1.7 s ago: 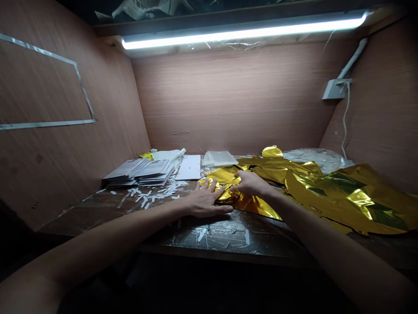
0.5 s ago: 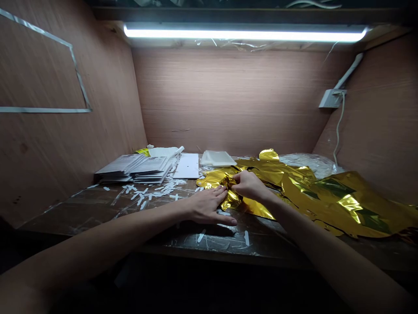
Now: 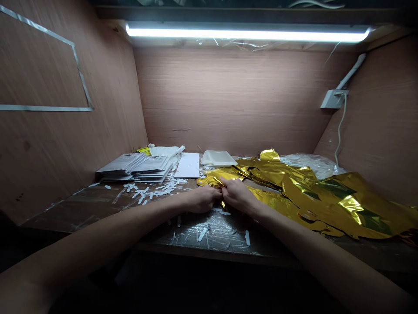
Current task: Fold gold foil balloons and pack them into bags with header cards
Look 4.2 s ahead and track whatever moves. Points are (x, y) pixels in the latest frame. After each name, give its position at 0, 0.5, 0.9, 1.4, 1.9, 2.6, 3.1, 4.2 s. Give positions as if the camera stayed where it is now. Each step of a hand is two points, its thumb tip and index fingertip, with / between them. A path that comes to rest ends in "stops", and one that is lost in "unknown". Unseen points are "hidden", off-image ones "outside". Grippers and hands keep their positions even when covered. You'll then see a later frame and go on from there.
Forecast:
left hand: (212, 202)/(225, 205) (214, 193)/(215, 200) (211, 194)/(216, 198) (212, 194)/(206, 202) (215, 190)/(207, 200) (219, 195)/(210, 198) (219, 196)/(210, 199) (196, 181)/(197, 176)
right hand: (224, 188)/(219, 189) (216, 191)/(212, 188) (211, 198)/(212, 187) (236, 196)/(216, 194) (225, 198)/(216, 203) (229, 204)/(227, 208) (224, 202)/(227, 207) (233, 188)/(219, 190)

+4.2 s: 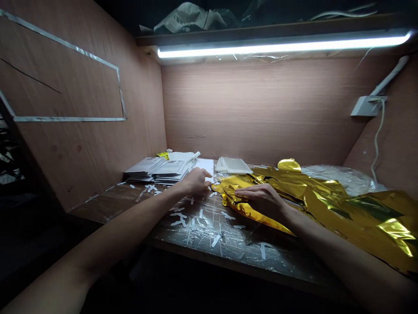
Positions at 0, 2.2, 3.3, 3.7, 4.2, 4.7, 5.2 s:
gold foil balloon: (234, 197) (244, 195) (238, 209) (237, 207) stops
white printed header card: (204, 169) (242, 189) (236, 186) stops
left hand: (210, 185)/(212, 181) (242, 200)/(239, 191) (236, 218)/(241, 203) (234, 214)/(239, 201) (233, 209)/(237, 198) (232, 206)/(236, 197) (231, 204)/(235, 198)

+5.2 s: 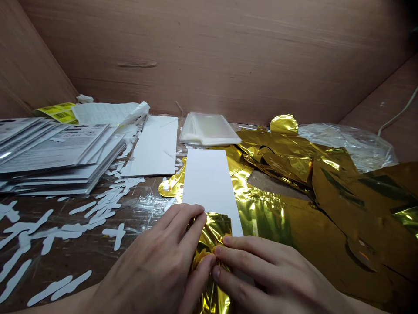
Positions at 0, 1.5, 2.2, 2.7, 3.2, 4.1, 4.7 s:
gold foil balloon: (213, 253) (212, 277) (211, 309) hidden hidden hidden hidden
white printed header card: (210, 202) (211, 215) (228, 233) (217, 280) (208, 263) (207, 188) (209, 192)
left hand: (205, 247)/(214, 222) outside/(223, 258) outside/(221, 300) outside (182, 255)/(176, 226) (179, 162)/(174, 163) unknown
right hand: (226, 290)/(213, 277) (226, 198)/(226, 167) (231, 212)/(236, 216) (227, 233)/(220, 232) (215, 239)/(204, 202) (225, 204)/(220, 171) (237, 209)/(247, 215)

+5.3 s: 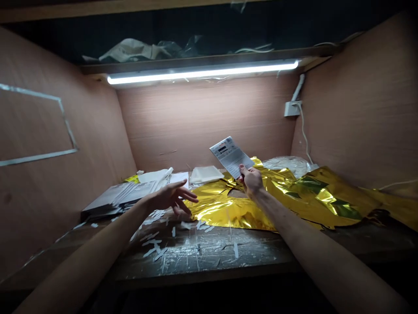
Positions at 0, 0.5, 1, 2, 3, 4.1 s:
white printed header card: (232, 157) (232, 163) (220, 174) (212, 196) (216, 179) (219, 177)
clear plastic bag: (206, 174) (206, 174) (196, 163) (183, 175) (185, 169) (193, 170)
right hand: (237, 162)/(243, 173) (239, 167)/(238, 176) (228, 176)/(232, 182) (220, 192)/(227, 194) (225, 178)/(231, 184) (223, 179)/(227, 184)

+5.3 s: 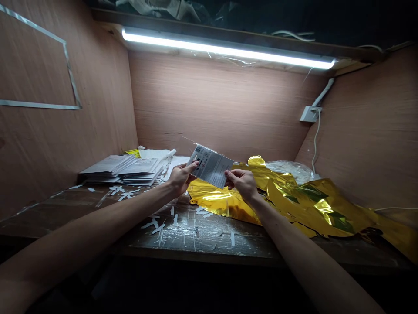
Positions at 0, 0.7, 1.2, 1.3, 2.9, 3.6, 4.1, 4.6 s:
white printed header card: (210, 166) (207, 165) (211, 170) (211, 171) (203, 171) (204, 177) (199, 166) (198, 166)
clear plastic bag: (208, 163) (207, 165) (211, 170) (211, 171) (203, 171) (204, 177) (202, 166) (200, 166)
thin translucent straw: hidden hidden hidden hidden hidden hidden (256, 138) (223, 172)
left hand: (200, 163)/(200, 162) (208, 168)/(209, 173) (193, 162)/(194, 165) (194, 164)/(194, 166) (201, 171)/(203, 169) (204, 174)/(204, 173) (195, 163)/(196, 163) (192, 161)/(192, 163)
right hand: (225, 171)/(226, 177) (222, 172)/(223, 180) (224, 173)/(227, 182) (223, 174)/(226, 182) (285, 170)/(281, 167) (271, 168)/(271, 169) (264, 149)/(264, 150) (237, 170)/(233, 172)

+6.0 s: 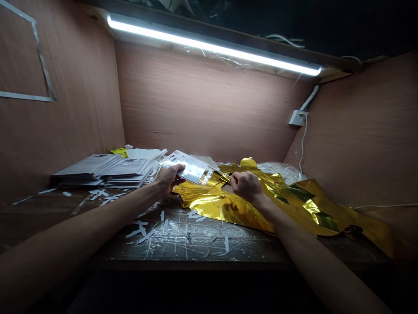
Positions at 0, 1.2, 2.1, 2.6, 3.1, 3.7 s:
white printed header card: (186, 166) (189, 166) (188, 163) (186, 164) (187, 164) (196, 171)
clear plastic bag: (188, 167) (191, 166) (190, 164) (188, 165) (189, 166) (196, 172)
left hand: (186, 166)/(184, 168) (188, 165)/(186, 166) (184, 162)/(181, 163) (184, 163)/(182, 163) (188, 165)/(186, 164) (196, 173)/(196, 169)
right hand: (233, 177)/(235, 182) (227, 178)/(231, 184) (227, 178)/(229, 183) (226, 181)/(228, 186) (230, 177)/(234, 185) (224, 178)/(225, 178)

